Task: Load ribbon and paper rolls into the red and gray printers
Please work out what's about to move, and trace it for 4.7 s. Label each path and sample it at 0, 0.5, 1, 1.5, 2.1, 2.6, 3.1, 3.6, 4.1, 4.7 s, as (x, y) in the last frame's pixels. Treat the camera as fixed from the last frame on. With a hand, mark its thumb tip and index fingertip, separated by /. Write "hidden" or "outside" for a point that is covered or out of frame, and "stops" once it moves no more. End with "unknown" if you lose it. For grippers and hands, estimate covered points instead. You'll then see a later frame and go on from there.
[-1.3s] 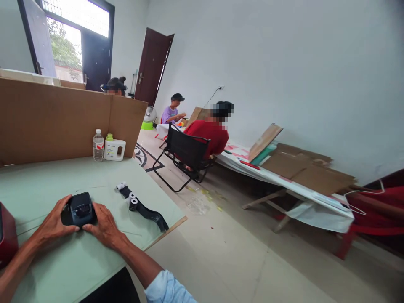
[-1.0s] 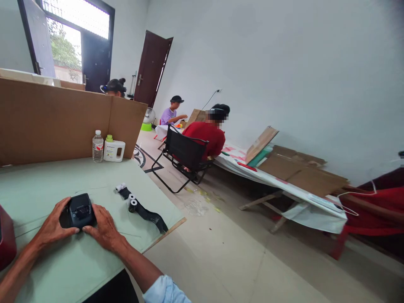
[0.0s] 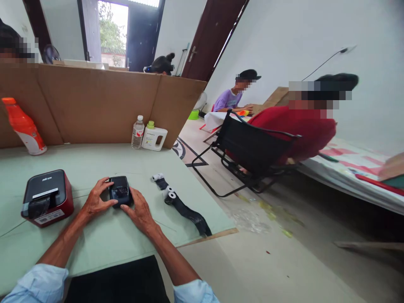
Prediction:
left hand: (116, 200)/(114, 184) (117, 201)/(118, 189) (117, 191)/(119, 189) (117, 202)/(117, 184) (117, 205)/(117, 185) (117, 206)/(118, 189) (117, 206)/(117, 189) (117, 204)/(114, 187) (114, 199)/(112, 188) (113, 198)/(113, 187)
right hand: (123, 205)/(128, 186) (125, 201)/(127, 185) (124, 196)/(122, 183) (125, 200)/(118, 197) (126, 199)/(119, 196) (127, 200)/(120, 192) (126, 200)/(120, 191) (127, 199)/(124, 186) stops

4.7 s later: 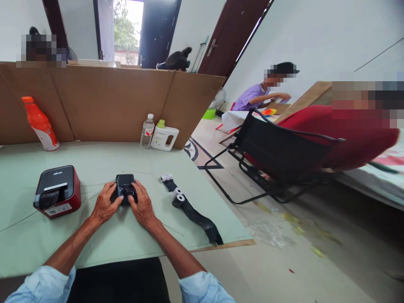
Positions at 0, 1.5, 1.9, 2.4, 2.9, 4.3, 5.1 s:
left hand: (120, 195)/(120, 184) (119, 183)/(122, 175) (122, 184)/(125, 176) (115, 188)/(119, 183) (116, 184)/(119, 176) (116, 186)/(120, 175) (117, 184)/(121, 171)

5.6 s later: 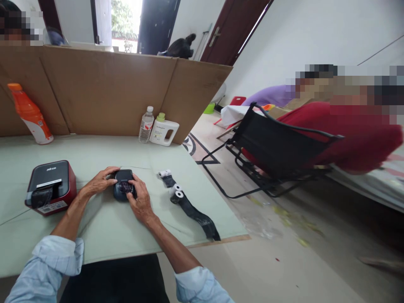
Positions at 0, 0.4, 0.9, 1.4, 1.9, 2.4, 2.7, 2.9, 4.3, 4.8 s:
thin roll with black printed strip: hidden hidden hidden hidden hidden hidden hidden hidden (133, 178) (151, 183)
left hand: (118, 181)/(121, 171) (117, 181)/(121, 171) (114, 184)/(118, 170) (115, 184)/(119, 171) (114, 184)/(119, 172) (115, 184)/(119, 171) (116, 182)/(121, 170) (118, 182)/(122, 172) (118, 172)/(123, 168) (118, 173)/(122, 168)
right hand: (130, 193)/(127, 183) (131, 193)/(127, 184) (129, 193)/(128, 183) (130, 193)/(129, 184) (130, 193)/(128, 184) (131, 194)/(128, 184) (130, 194)/(129, 184) (131, 193)/(128, 183) (138, 178)/(130, 175) (159, 184)/(156, 183)

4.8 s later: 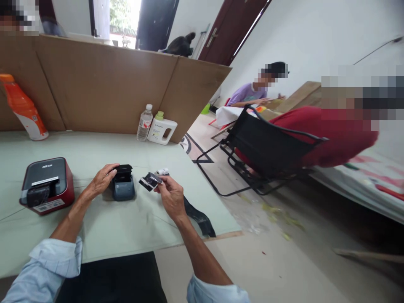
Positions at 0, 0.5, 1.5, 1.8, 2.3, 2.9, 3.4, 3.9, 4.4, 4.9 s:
small gray printer: (123, 184) (123, 183) (124, 184) (124, 184) (123, 183) (123, 183) (123, 182) (123, 183) (122, 184) (123, 173)
thin roll with black printed strip: (150, 182) (159, 187) (157, 199) (156, 200) (156, 204) (153, 212) stops
white paper roll with short black tail: (163, 173) (163, 173) (163, 173) (163, 173) (163, 173) (163, 173) (162, 173) (162, 174) (149, 172) (131, 183)
left hand: (116, 171)/(120, 166) (117, 172)/(121, 166) (119, 177)/(123, 167) (119, 177)/(122, 167) (119, 177)/(123, 167) (119, 176)/(122, 166) (119, 176)/(122, 166) (119, 176)/(122, 167) (120, 179)/(122, 166) (123, 181)/(128, 175)
right hand: (158, 182)/(155, 181) (161, 186)/(158, 186) (163, 206)/(153, 198) (163, 209)/(153, 201) (162, 212)/(153, 205) (169, 200)/(158, 196) (162, 178)/(163, 173) (161, 172)/(158, 169) (148, 169)/(147, 168) (126, 184)/(130, 181)

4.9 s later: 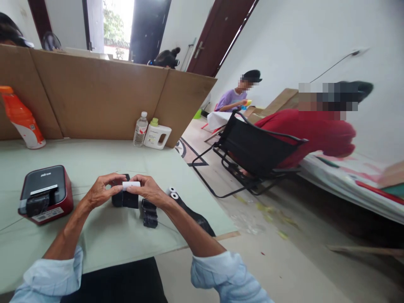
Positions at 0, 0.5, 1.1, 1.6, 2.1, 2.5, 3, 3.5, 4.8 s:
white paper roll with short black tail: (131, 189) (128, 181) (133, 184) (139, 195) (144, 200) (144, 200) (149, 201) (149, 204) (146, 227)
left hand: (123, 187)/(127, 181) (125, 184)/(126, 178) (133, 192)/(132, 183) (134, 203)/(144, 186) (126, 203)/(149, 189) (131, 203)/(148, 185) (142, 206)/(153, 191) (142, 209)/(154, 191) (138, 227)/(137, 196)
right hand: (126, 190)/(129, 187) (128, 185)/(126, 184) (131, 192)/(132, 183) (133, 196)/(134, 200) (133, 200)/(137, 209) (136, 200)/(135, 208) (143, 201)/(142, 208) (143, 204)/(143, 210) (143, 224)/(143, 207)

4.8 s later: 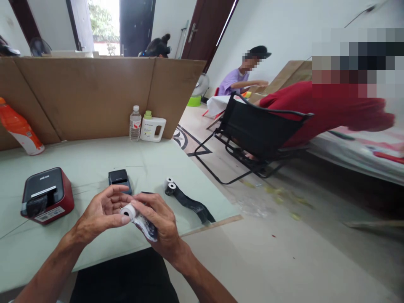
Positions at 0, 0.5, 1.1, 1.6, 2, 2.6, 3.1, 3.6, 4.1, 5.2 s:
white paper roll with short black tail: (136, 218) (135, 208) (141, 213) (139, 214) (139, 214) (145, 179) (143, 179) (133, 179) (122, 183) (119, 184)
left hand: (128, 218)/(128, 190) (129, 219)/(129, 193) (127, 218)/(143, 203) (127, 217)/(143, 203) (124, 218)/(141, 204) (120, 185)/(119, 171) (117, 181)/(119, 171) (116, 170)/(118, 168) (115, 166)/(117, 172) (115, 166)/(116, 173)
right hand: (136, 216)/(132, 200) (132, 211)/(125, 203) (125, 216)/(133, 231) (128, 216)/(135, 229) (125, 214)/(134, 227) (139, 178)/(140, 183) (137, 178)/(141, 183) (131, 182)/(130, 179) (128, 187)/(120, 180) (123, 182)/(119, 184)

